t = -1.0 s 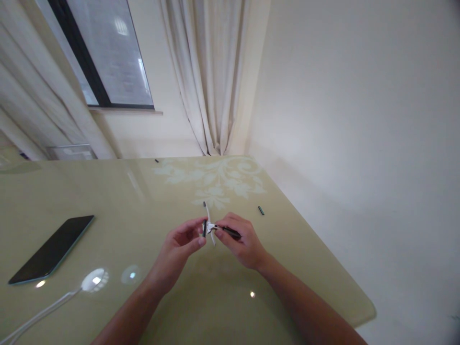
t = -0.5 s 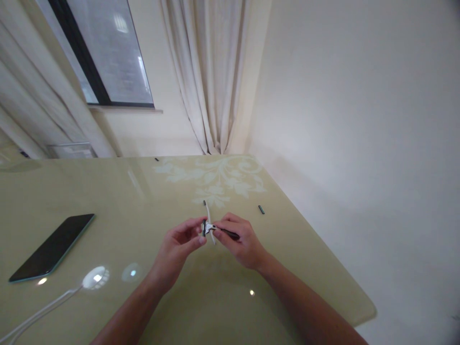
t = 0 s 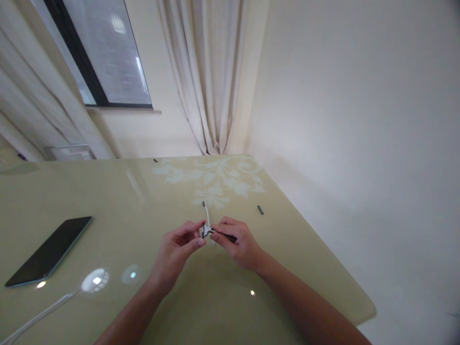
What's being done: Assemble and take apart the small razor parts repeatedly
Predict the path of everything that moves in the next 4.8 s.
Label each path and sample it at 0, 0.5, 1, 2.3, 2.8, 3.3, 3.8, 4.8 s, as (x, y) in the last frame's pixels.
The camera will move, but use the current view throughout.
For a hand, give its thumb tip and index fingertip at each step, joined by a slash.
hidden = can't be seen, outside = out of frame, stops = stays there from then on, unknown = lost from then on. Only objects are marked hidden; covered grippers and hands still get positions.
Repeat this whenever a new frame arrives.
black and silver razor handle: (221, 234) (221, 231) (253, 198) hidden (276, 210) stops
white toothbrush: (208, 221) (208, 221) (208, 221) (280, 196) (227, 213) (221, 224) (223, 223) (218, 224)
small razor blade cartridge: (203, 231) (202, 230) (241, 193) hidden (266, 197) stops
small razor blade cartridge: (260, 209) (260, 209) hidden (263, 209) (225, 228) (211, 236) (211, 236) (200, 228)
left hand: (206, 238)/(206, 224) (208, 235)/(206, 223) (205, 229)/(202, 231) (258, 213)/(256, 207) (220, 234)/(217, 222) (211, 243)/(211, 229) (213, 242)/(210, 230) (203, 234)/(200, 222)
right hand: (211, 236)/(207, 240) (211, 231)/(209, 236) (246, 199)/(245, 202) (278, 184)/(271, 196) (221, 216)/(224, 225) (210, 231)/(212, 238) (213, 233)/(215, 236) (218, 226)/(210, 220)

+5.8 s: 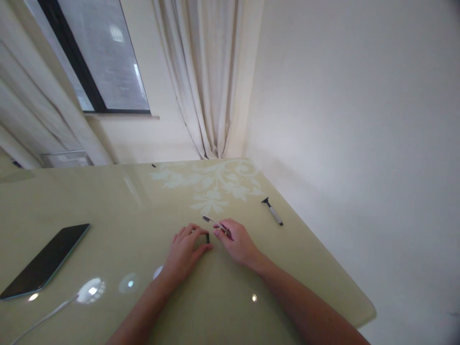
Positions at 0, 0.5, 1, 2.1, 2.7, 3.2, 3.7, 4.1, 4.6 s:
white toothbrush: (219, 226) (220, 231) (220, 232) (216, 227) (209, 235) stops
small razor blade cartridge: (208, 239) (210, 239) (203, 234) (197, 232) (194, 228) stops
left hand: (209, 243)/(209, 234) (212, 243)/(208, 231) (206, 241)/(203, 225) (199, 237)/(197, 225) stops
right hand: (215, 231)/(214, 232) (210, 237)/(210, 245) (216, 226)/(208, 240) (217, 234)/(209, 219) (212, 239)/(204, 226) (210, 240)/(203, 228) (212, 240)/(203, 228) (210, 241)/(202, 231) (210, 240)/(202, 232)

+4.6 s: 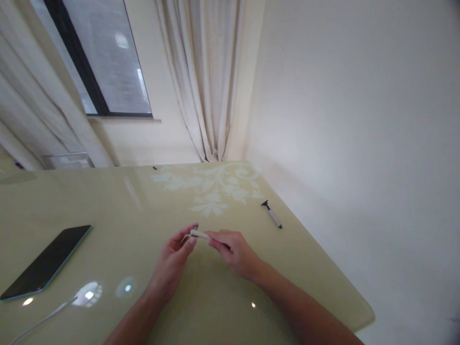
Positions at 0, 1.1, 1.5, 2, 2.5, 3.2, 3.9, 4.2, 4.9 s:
black and silver razor handle: (273, 216) (273, 216) (273, 216) (273, 216) (273, 216) (205, 218) (183, 229) (182, 229) (225, 241)
white toothbrush: (211, 238) (258, 215) (248, 217) (205, 222) (190, 235) stops
small razor blade cartridge: (264, 202) (264, 202) (264, 202) (264, 202) (238, 204) (198, 208) (180, 214) (179, 214) (214, 219)
small razor blade cartridge: (195, 229) (230, 221) (182, 220) (176, 225) (172, 224) stops
left hand: (197, 237)/(196, 226) (232, 227)/(227, 215) (184, 222)/(181, 216) (176, 228)/(175, 221) (171, 225)/(173, 219) (192, 237)/(189, 249) (190, 240)/(181, 252) (191, 236)/(182, 252) (203, 239)/(202, 239)
right hand: (210, 242)/(202, 233) (250, 213)/(249, 218) (241, 217)/(239, 221) (207, 221)/(203, 222) (250, 207)/(252, 204) (205, 222)/(204, 218) (183, 224)/(186, 223) (207, 235)/(206, 235) (214, 233)/(209, 237)

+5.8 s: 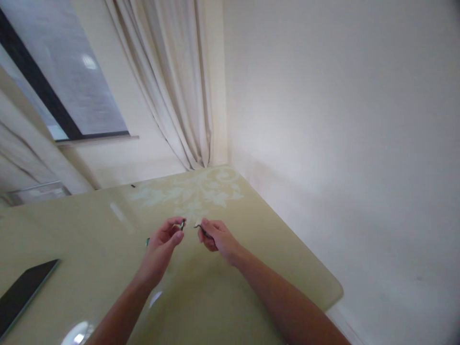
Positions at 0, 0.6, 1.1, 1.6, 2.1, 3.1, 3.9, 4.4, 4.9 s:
black and silver razor handle: (206, 233) (251, 205) (223, 222) (200, 241) (195, 243) (194, 254) (189, 249) stops
small razor blade cartridge: (183, 225) (239, 214) stops
small razor blade cartridge: (148, 241) (148, 241) (148, 241) (152, 241) (182, 252) (184, 256) (174, 248) stops
left hand: (186, 230)/(186, 221) (239, 221)/(237, 213) (147, 248)/(142, 238) (150, 244)/(155, 235) (187, 255)/(189, 241) (186, 255)/(193, 257) (180, 254)/(182, 239) (181, 256)/(182, 241) (181, 258)/(182, 244)
right hand: (205, 216)/(203, 238) (257, 191)/(247, 204) (224, 204)/(218, 220) (197, 228)/(200, 244) (187, 248)/(188, 253) (189, 264)/(190, 255) (189, 252)/(188, 253) (187, 254)/(183, 253) (188, 255)/(181, 251)

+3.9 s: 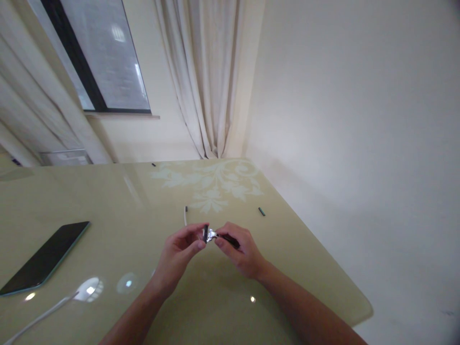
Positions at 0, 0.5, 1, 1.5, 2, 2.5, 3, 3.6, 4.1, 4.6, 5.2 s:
black and silver razor handle: (226, 239) (224, 239) (225, 240) (225, 243) (225, 239) (228, 231) (271, 207) (274, 213) stops
white toothbrush: (185, 219) (185, 219) (185, 219) (185, 219) (185, 219) (185, 219) (187, 225) (249, 207) (237, 216) (224, 226) (227, 226)
small razor blade cartridge: (262, 212) (262, 212) (262, 212) (262, 212) (262, 212) (262, 212) (262, 212) (262, 212) (254, 212) (214, 234) (222, 240)
small razor blade cartridge: (206, 234) (206, 235) (207, 237) (207, 240) (206, 236) (211, 228) (262, 199) stops
left hand: (206, 240)/(206, 225) (208, 242)/(208, 227) (208, 244)/(208, 230) (208, 247)/(209, 232) (207, 246)/(207, 230) (205, 236)/(204, 222) (189, 233)/(183, 244) (244, 217)/(242, 229) (256, 213)/(253, 210) (217, 239)/(209, 229) (221, 248)/(221, 231)
right hand: (216, 240)/(213, 240) (215, 241)/(209, 240) (216, 243)/(207, 237) (215, 245)/(206, 244) (214, 242)/(207, 239) (220, 231)/(217, 228) (263, 201)/(268, 208) (243, 200)/(239, 211) unknown

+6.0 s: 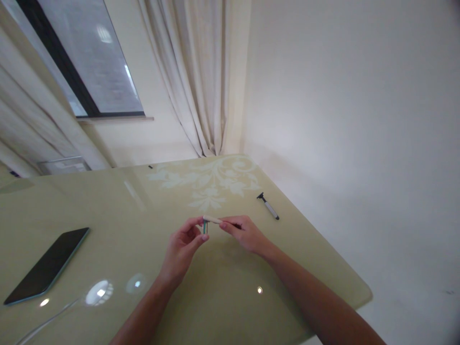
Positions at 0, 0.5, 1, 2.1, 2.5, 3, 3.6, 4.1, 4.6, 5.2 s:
black and silver razor handle: (270, 208) (270, 208) (270, 208) (270, 208) (270, 208) (270, 208) (270, 208) (270, 208) (268, 204) (188, 227)
white toothbrush: (221, 222) (219, 227) (216, 231) (218, 227) (229, 219) (272, 197) (282, 202) (278, 199) stops
small razor blade cartridge: (205, 228) (201, 226) (199, 223) (200, 224) (198, 221) (212, 229) (257, 205) (255, 208) (184, 224) (173, 224)
small razor blade cartridge: (259, 196) (259, 196) (259, 196) (259, 196) (259, 196) (259, 196) (259, 196) (259, 196) (257, 197) (186, 209)
left hand: (208, 231)/(205, 218) (204, 230)/(202, 218) (204, 229)/(202, 217) (203, 230)/(202, 217) (201, 227)/(200, 216) (218, 235)/(211, 221) (258, 209)/(254, 202) (258, 212)/(253, 207) (187, 226)/(185, 222) (174, 227)/(175, 221)
right hand: (219, 225)/(213, 231) (217, 228)/(210, 232) (215, 231)/(207, 234) (217, 229)/(213, 237) (227, 215)/(220, 224) (267, 197)/(264, 201) (275, 200)/(272, 202) (273, 195)/(271, 195) (262, 202)/(261, 203) (192, 218)/(193, 217)

